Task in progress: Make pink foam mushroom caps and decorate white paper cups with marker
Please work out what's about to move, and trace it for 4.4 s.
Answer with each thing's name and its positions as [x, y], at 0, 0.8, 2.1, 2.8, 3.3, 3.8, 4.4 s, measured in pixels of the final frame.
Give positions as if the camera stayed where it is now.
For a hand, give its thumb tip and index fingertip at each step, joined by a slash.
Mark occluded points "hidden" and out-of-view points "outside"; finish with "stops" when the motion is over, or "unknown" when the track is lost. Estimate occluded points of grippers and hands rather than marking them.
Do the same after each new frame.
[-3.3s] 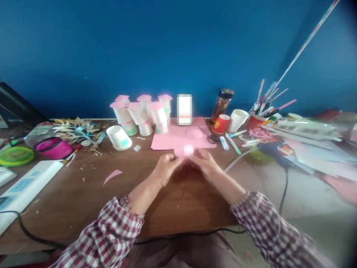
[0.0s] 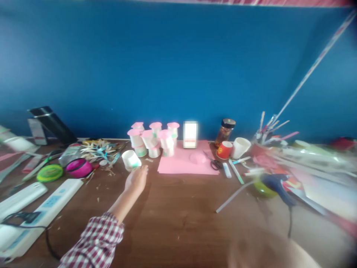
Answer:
short light blue marker: [227, 170] [197, 199] [196, 219] [231, 166] [229, 166] stops
small clear marker cap: hidden [178, 197] [186, 218] hidden hidden hidden hidden
left hand: [147, 171]/[151, 168] [178, 200]/[176, 188] [184, 220]/[184, 215] [187, 208]/[189, 199] [186, 211]/[190, 201] [187, 212]/[189, 203] [188, 207]/[192, 202]
right hand: outside [202, 205]/[199, 199] [196, 222]/[190, 215] [232, 168]/[233, 168] [217, 161]/[220, 160] [148, 177]/[147, 166] [127, 163]/[131, 149]

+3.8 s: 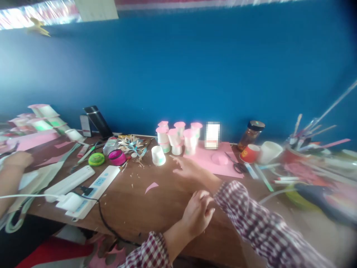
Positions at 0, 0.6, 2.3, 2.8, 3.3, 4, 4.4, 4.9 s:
white paper cup with green marking: [158, 156] [158, 155] [157, 167] stops
plain white paper cup: [270, 152] [270, 152] [270, 152] [270, 152] [271, 150] [272, 148] [282, 132] [208, 173]
left hand: [211, 210]/[213, 201] [212, 205]/[216, 200] [210, 207]/[214, 201] [212, 205]/[214, 200] [213, 205]/[214, 201] [212, 205]/[214, 200] [211, 203]/[213, 198] [207, 195]/[202, 181]
right hand: [175, 171]/[173, 161] [155, 157]/[158, 145] unknown

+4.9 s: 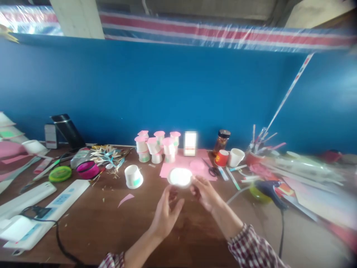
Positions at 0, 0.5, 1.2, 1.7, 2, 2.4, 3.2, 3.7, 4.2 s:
plain white paper cup: [180, 176] [183, 177] [185, 181] [190, 177] [191, 177] stops
left hand: [181, 199]/[177, 186] [190, 183]/[180, 170] [188, 189]/[182, 175] [186, 185]/[178, 174] [184, 181]/[184, 178] [184, 182]/[186, 182] stops
right hand: [191, 177]/[190, 181] [190, 180]/[189, 182] [186, 185]/[187, 176] [191, 179]/[194, 172] [193, 178]/[195, 173] [192, 178]/[195, 172] [189, 181]/[194, 175] [190, 181]/[194, 173] [191, 179]/[196, 172]

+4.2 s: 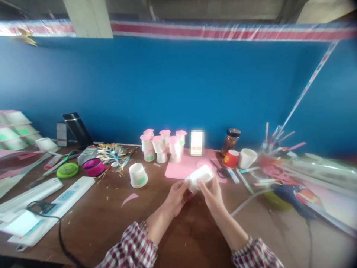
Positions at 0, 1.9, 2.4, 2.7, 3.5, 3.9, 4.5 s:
short light blue marker: [233, 175] [233, 175] [233, 175] [233, 175] [233, 175] [233, 175] [232, 166]
plain white paper cup: [202, 176] [209, 175] [207, 175] [204, 175] [190, 173] [186, 171] [190, 173]
plain white paper cup: [191, 183] [170, 171] stops
left hand: [190, 179]/[193, 183] [163, 174]/[159, 164] [171, 174]/[159, 162] [184, 175]/[178, 162] [188, 176]/[190, 172] [182, 171]/[189, 171] [185, 173]/[191, 172]
right hand: [199, 179]/[204, 172] [205, 175]/[209, 172] [204, 176]/[209, 172] [201, 178]/[206, 170] [210, 174]/[211, 168] [238, 170]/[237, 167] [232, 171]/[232, 171]

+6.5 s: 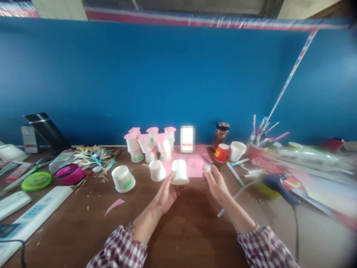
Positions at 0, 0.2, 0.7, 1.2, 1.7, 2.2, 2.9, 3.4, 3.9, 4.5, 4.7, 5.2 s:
short light blue marker: [207, 171] [207, 171] [206, 172] [210, 170] [213, 173] [213, 172] [197, 177] [185, 206] [222, 166] [204, 179] stops
plain white paper cup: [180, 172] [180, 172] [180, 173] [180, 173] [184, 175] [185, 176] [185, 183] [183, 182] [186, 182] [184, 182] [183, 181] [176, 178]
left hand: [175, 172]/[180, 172] [175, 172]/[180, 172] [175, 172]/[181, 172] [175, 173]/[181, 173] [182, 178]/[185, 175] [185, 181]/[183, 174] [183, 184]/[178, 176] [186, 211]/[180, 213] [189, 191]/[176, 176] [184, 185]/[182, 175] [182, 181]/[181, 173] [170, 173]/[177, 174]
right hand: [205, 169]/[206, 175] [204, 170]/[203, 173] [204, 170]/[207, 178] [207, 169]/[209, 175] [214, 163]/[210, 164] [213, 165]/[210, 161] [197, 182]/[194, 180] [188, 214]/[184, 209] [220, 168]/[222, 167] [235, 170]/[232, 170] [235, 171]/[231, 169] [233, 168]/[232, 168]

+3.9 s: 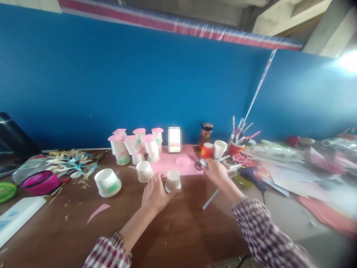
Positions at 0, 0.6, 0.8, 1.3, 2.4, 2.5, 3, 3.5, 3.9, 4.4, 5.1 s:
short light blue marker: [204, 163] [188, 176] [188, 176] [188, 176] hidden hidden [214, 166] [212, 166] stops
plain white paper cup: [173, 181] [171, 181] [170, 180] [163, 178] [160, 177] [161, 178] [168, 182] [167, 183] stops
green and white marker: hidden hidden hidden hidden hidden hidden hidden [199, 160] [193, 173] [184, 179] [188, 190]
left hand: [177, 189]/[164, 176] [171, 183]/[169, 175] [169, 180]/[168, 173] [158, 173]/[165, 174] [156, 173]/[159, 171] [157, 173]/[160, 171] [168, 181]/[163, 169] [171, 186]/[169, 173] [170, 189]/[169, 172] [177, 193]/[174, 186] [185, 202]/[180, 205]
right hand: [204, 166]/[206, 164] [218, 167]/[215, 167] [218, 168]/[215, 166] [216, 165]/[215, 165] unknown

